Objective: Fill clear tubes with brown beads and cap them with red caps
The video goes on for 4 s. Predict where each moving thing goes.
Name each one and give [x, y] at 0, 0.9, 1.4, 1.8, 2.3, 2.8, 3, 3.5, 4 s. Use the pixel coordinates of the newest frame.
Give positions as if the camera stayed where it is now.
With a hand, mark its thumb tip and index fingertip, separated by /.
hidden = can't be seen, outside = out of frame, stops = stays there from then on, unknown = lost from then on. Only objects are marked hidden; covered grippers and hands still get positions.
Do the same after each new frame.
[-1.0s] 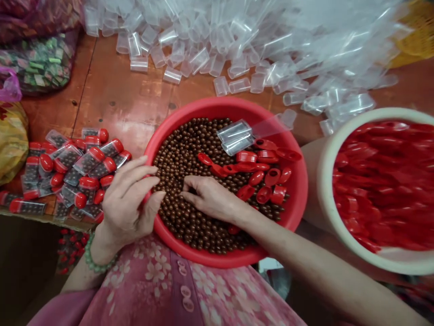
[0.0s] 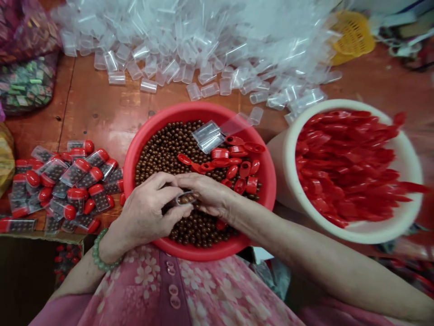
clear plastic tube: [184, 199] [166, 180] [155, 175] [164, 178] [167, 179] [157, 171] [156, 174] [161, 178] [160, 173]
red plastic cap: [192, 164] [184, 161] [192, 162] [206, 164] [194, 169] [174, 172] [175, 177] [168, 160] [188, 154]
left hand: [186, 203]/[189, 196] [169, 185]/[173, 176] [171, 185]/[170, 173] [182, 190]/[181, 181] [192, 185]/[179, 174] [177, 175]/[171, 168] [177, 177]/[171, 167] [181, 183]/[180, 175] [180, 180]/[177, 175]
right hand: [166, 186]/[168, 190] [182, 167]/[183, 164] [194, 151]/[187, 143] [220, 135]/[215, 135] [206, 153]/[196, 148] [181, 180]/[166, 163] [179, 185]/[163, 163] [174, 167]/[158, 157] [192, 161]/[180, 150]

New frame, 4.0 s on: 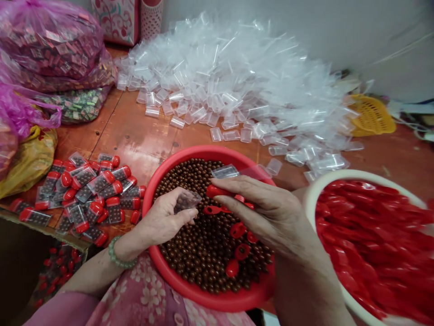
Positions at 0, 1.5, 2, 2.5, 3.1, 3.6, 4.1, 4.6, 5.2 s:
clear plastic tube: [186, 201] [183, 204] [180, 222] [141, 199] [107, 180] [85, 190] stops
red plastic cap: [216, 191] [184, 193] [180, 206] [144, 202] [121, 183] [95, 184] stops
clear plastic tube: [230, 182] [230, 182] [230, 182] [230, 182] [231, 178] [192, 196] [184, 222] [187, 211] [196, 200]
clear plastic tube: [224, 172] [224, 172] [224, 172] [224, 172] [227, 166] [188, 181] stops
left hand: [201, 211]/[198, 205] [206, 214]/[200, 209] [179, 183]/[195, 203] [136, 193]/[146, 204] [117, 177]/[118, 170] [177, 191]/[183, 188] [180, 206]/[190, 204] [194, 220]/[198, 218] [193, 215]/[202, 203]
right hand: [217, 198]/[207, 185] [182, 214]/[179, 183] [174, 218]/[173, 191] [164, 219]/[161, 197] [219, 183]/[229, 174] [192, 202]/[194, 193] [181, 227]/[177, 223] [203, 210]/[187, 219] [207, 205]/[188, 187]

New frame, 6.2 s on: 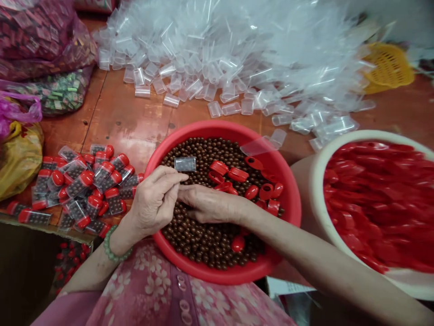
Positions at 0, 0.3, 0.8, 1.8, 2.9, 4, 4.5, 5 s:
clear plastic tube: [190, 193] [182, 204] [199, 206] [224, 222] [207, 193] [201, 175] [201, 184] [207, 202]
red plastic cap: [219, 168] [219, 168] [219, 168] [225, 168] [228, 171] [230, 166] [219, 166] [208, 176]
left hand: [177, 186]/[191, 181] [175, 183]/[185, 173] [202, 210]/[204, 180] [206, 216]/[208, 207] [205, 196]/[207, 184] [207, 187]/[201, 175] [206, 201]/[208, 176] [199, 206]/[213, 185]
right hand: [189, 207]/[172, 206] [184, 213]/[171, 198] [204, 214]/[184, 191] [228, 184]/[217, 179] [223, 177]/[233, 163] [233, 164]/[221, 155] [221, 171]/[221, 158] [213, 176]/[208, 171]

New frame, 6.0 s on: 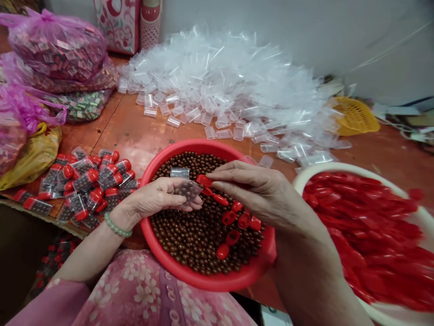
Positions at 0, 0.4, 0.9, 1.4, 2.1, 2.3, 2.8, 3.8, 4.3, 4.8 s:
clear plastic tube: [187, 189] [187, 189] [186, 188] [184, 183] [181, 188] [181, 190] [176, 186] [178, 187] [177, 196] [169, 207]
red plastic cap: [204, 182] [217, 182] [194, 177] [200, 178] [181, 176] [177, 176] [175, 171] [176, 173] [171, 183] [165, 193]
left hand: [196, 204]/[202, 195] [193, 202]/[203, 188] [192, 197]/[201, 188] [193, 194]/[200, 185] [191, 188]/[194, 185] [189, 184]/[193, 182] [187, 175]/[190, 180] [189, 177]/[198, 174] [174, 166]/[189, 184] [164, 177]/[167, 195]
right hand: [212, 185]/[202, 182] [221, 186]/[213, 182] [200, 180]/[190, 178] [206, 173]/[200, 168] [176, 199]/[180, 173] [171, 197]/[178, 172] [177, 197]/[177, 171] [172, 191]/[173, 166] [165, 195]/[167, 170] [164, 198]/[156, 175]

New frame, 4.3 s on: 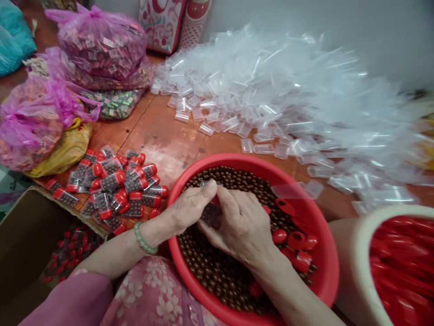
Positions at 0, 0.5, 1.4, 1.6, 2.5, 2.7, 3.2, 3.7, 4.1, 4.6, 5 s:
clear plastic tube: [212, 215] [204, 226] [142, 188] [141, 195] stops
red plastic cap: [210, 200] [203, 212] [158, 196] [152, 194] stops
clear plastic tube: [207, 184] [207, 184] [218, 181] [206, 187] [213, 224] [209, 213] [210, 199] [214, 211] [216, 210] [212, 205] [215, 210]
red plastic cap: hidden hidden hidden hidden [262, 209] [262, 209] [233, 201] [235, 194] [256, 213] [254, 222] [259, 229]
left hand: [215, 182]/[229, 204] [202, 192]/[206, 214] [153, 188]/[155, 180] [184, 212]/[197, 202] [216, 227]/[219, 215] [219, 218]/[227, 209] [223, 212]/[225, 203] [232, 218]/[233, 208] [233, 218]/[233, 205] [227, 221]/[229, 199] [226, 233]/[237, 210]
right hand: [199, 211]/[208, 186] [198, 215]/[201, 193] [210, 185]/[212, 180] [201, 186]/[204, 190] [209, 216]/[208, 220] [207, 208]/[209, 216] [226, 202]/[222, 202] [233, 197]/[229, 193] [257, 193]/[253, 186] [247, 196]/[244, 188] [232, 196]/[220, 196]

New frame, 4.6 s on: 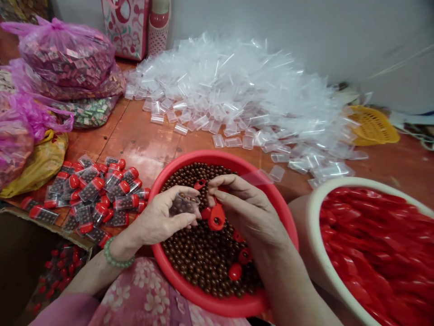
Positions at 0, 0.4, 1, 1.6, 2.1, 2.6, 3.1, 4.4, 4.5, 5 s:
clear plastic tube: [186, 205] [189, 209] [189, 212] [188, 213] [190, 205] [189, 200] [191, 201] [185, 201] [186, 202] [179, 190]
red plastic cap: [217, 216] [219, 222] hidden hidden hidden hidden hidden [223, 214] [220, 204] [200, 188]
left hand: [197, 218]/[199, 196] [198, 229]/[207, 206] [197, 237]/[201, 218] [196, 235]/[206, 217] [187, 223]/[207, 205] [194, 211]/[206, 195] [198, 213]/[204, 206] [204, 217]/[200, 208] [204, 215]/[199, 208] [201, 198]/[190, 191]
right hand: [212, 192]/[210, 185] [199, 194]/[191, 195] [195, 200]/[185, 200] [197, 199]/[189, 199] [200, 199]/[195, 201] [206, 202]/[201, 206] [202, 197]/[195, 197] [219, 184]/[216, 189] [244, 160]/[229, 175] [211, 172]/[200, 162]

